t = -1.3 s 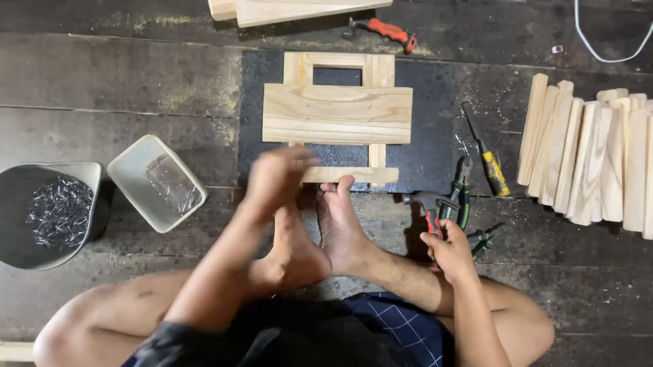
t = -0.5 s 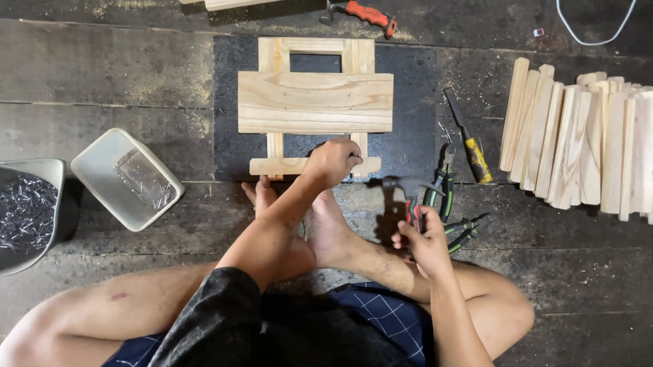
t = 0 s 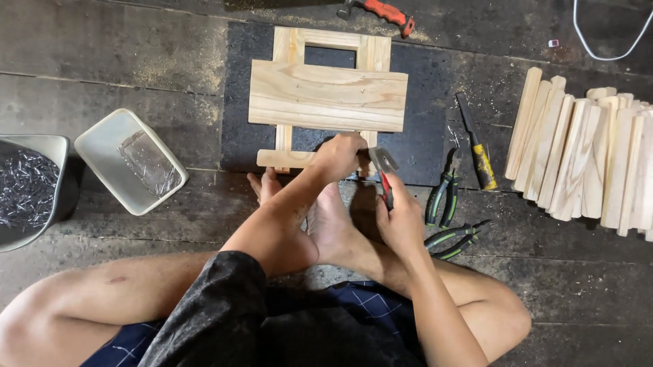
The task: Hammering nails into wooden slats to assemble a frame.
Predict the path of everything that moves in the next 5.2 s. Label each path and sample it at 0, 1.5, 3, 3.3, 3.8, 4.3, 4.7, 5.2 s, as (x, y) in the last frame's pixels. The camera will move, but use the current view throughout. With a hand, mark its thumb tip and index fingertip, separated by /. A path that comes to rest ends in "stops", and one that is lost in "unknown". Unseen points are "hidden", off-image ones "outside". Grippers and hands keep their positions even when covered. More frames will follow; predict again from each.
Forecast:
claw hammer with red and black handle: (385, 180) (392, 169) (402, 172) (405, 169) (382, 168) (431, 213) (433, 216) (438, 217)
left hand: (354, 160)/(364, 157) (360, 168)/(357, 153) (360, 172)/(353, 161) (352, 161)/(346, 152) (356, 169)/(353, 154) (356, 158)/(350, 149) (353, 165)/(355, 156) (330, 156)/(336, 137)
right hand: (378, 199)/(384, 172) (385, 188)/(391, 168) (394, 188)/(397, 175) (391, 181)/(400, 171) (384, 197)/(383, 173) (416, 234)/(435, 213) (415, 235)/(436, 214) (420, 236)/(440, 218)

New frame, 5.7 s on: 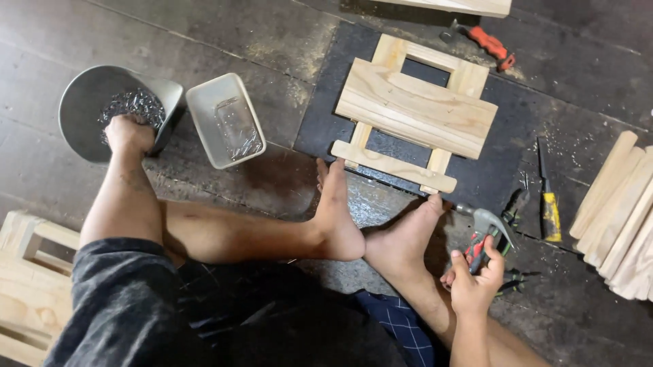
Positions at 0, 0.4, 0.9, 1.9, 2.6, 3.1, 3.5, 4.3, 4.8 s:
claw hammer with red and black handle: (480, 243) (483, 243) (487, 249) (486, 243) (477, 226) (398, 170) (387, 170) (388, 165) (380, 167)
left hand: (143, 132)/(147, 128) (137, 128)/(141, 126) (141, 122)/(137, 126) (361, 144)/(355, 140) (363, 143)/(358, 140) (363, 150)/(361, 148) (353, 152)/(357, 154) (349, 153)/(350, 142) (347, 156)/(350, 144)
right hand: (459, 257)/(483, 243) (460, 257)/(487, 246) (465, 261)/(492, 251) (467, 256)/(504, 242) (456, 240)/(490, 220) (389, 187)/(398, 168) (376, 187)/(377, 170) (378, 185)/(386, 166) (372, 187)/(378, 167)

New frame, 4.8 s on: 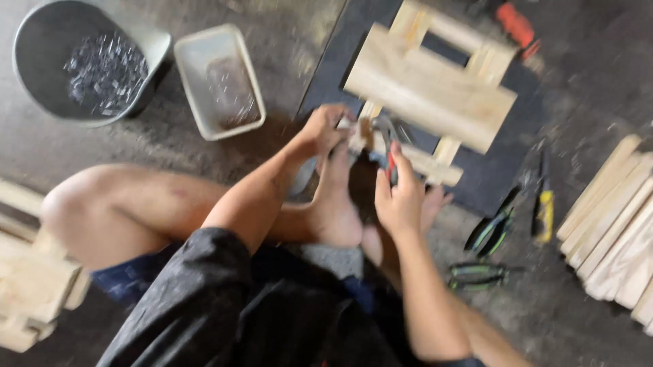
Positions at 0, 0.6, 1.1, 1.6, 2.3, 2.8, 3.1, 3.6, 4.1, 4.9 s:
claw hammer with red and black handle: (391, 150) (415, 153) (417, 161) (405, 175) (433, 197) (435, 199) (443, 196) (446, 195) (422, 175) (393, 155)
left hand: (351, 133)/(355, 121) (356, 127)/(356, 115) (355, 129)/(357, 116) (340, 130)/(347, 107) (132, 74)/(133, 71) (99, 96)/(111, 96) (182, 73)/(199, 45) (367, 126)/(373, 118) (365, 133)/(367, 121) (358, 138)/(361, 115)
right hand: (380, 170)/(389, 150) (392, 171)/(406, 167) (393, 171)/(408, 169) (391, 192)/(397, 177) (411, 215)/(428, 201) (415, 219)/(436, 199) (421, 216)/(441, 201) (424, 215)/(458, 194) (404, 198)/(424, 170) (382, 177)/(389, 157)

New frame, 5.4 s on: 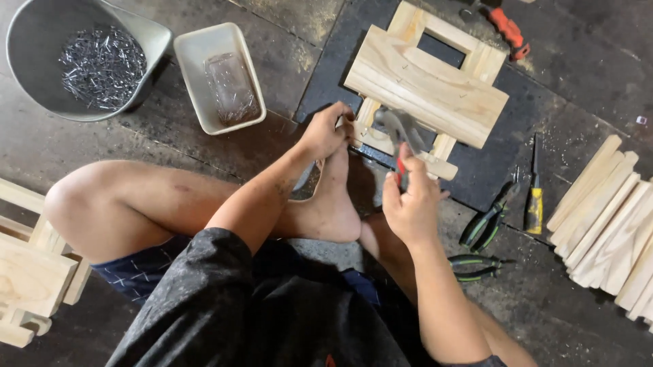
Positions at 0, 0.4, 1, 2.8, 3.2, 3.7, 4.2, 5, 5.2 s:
claw hammer with red and black handle: (402, 151) (388, 151) (415, 168) hidden hidden hidden hidden hidden hidden
small steel nail: hidden hidden hidden hidden hidden hidden (102, 33) (383, 128) (366, 132)
left hand: (350, 129)/(352, 119) (348, 130)/(349, 121) (348, 132)/(350, 124) (124, 65)/(116, 49) (118, 65)/(110, 44) (110, 58)/(100, 39) (109, 42)/(100, 21) (386, 130)/(397, 118) (370, 136)/(382, 127)
right hand: (392, 173)/(400, 158) (383, 175)/(389, 158) (396, 181)/(401, 190) (401, 178)/(434, 148) (425, 174)/(440, 147) (394, 186)/(450, 159) (400, 189)/(452, 160) (440, 188)/(438, 159) (409, 192)/(429, 181)

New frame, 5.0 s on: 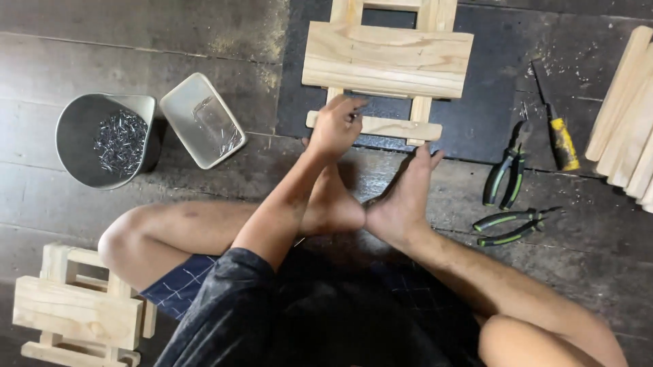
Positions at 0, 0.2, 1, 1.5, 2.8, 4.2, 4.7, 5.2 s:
claw hammer with red and black handle: hidden hidden hidden hidden hidden (470, 192) (355, 316) (356, 325)
small steel nail: (353, 117) (343, 127) (342, 127) (341, 127) (350, 132) (407, 123) stops
left hand: (357, 118)/(362, 103) (349, 129)/(356, 117) (350, 128)/(355, 115) (351, 128)/(356, 114) (363, 132)/(364, 113) (410, 128)/(414, 121) (411, 134)/(417, 115) (413, 134)/(417, 116)
right hand: (402, 156)/(400, 127) (381, 170)/(412, 151) (393, 157)/(428, 161) (420, 145)/(429, 161) (377, 175)/(393, 135) (442, 213)/(455, 188) (414, 189)/(381, 170) (410, 140)/(386, 126)

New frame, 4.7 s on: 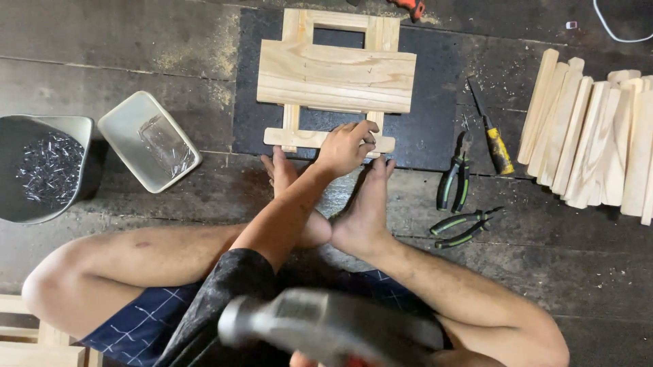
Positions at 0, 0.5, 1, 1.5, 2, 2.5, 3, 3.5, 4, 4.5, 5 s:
claw hammer with red and black handle: (332, 336) (332, 345) (332, 347) (420, 185) (389, 168) (406, 169) (407, 174) (397, 173) (394, 169) (390, 171) (388, 171)
left hand: (370, 148)/(374, 131) (371, 148)/(374, 131) (374, 148)/(376, 132) (369, 150)/(371, 132) (363, 150)/(369, 133) (359, 157)/(367, 128) (357, 153)/(365, 124) (360, 155)/(363, 128) (359, 156)/(361, 130) stops
right hand: (381, 207)/(347, 188) (374, 160)/(349, 145) (368, 160)/(349, 147) (395, 207)/(404, 182) (381, 189)/(389, 159) (391, 189)/(402, 162) (388, 187)/(397, 173) (387, 186)/(397, 168) (391, 187)/(398, 172) (390, 192)/(395, 178) (386, 198)/(383, 176)

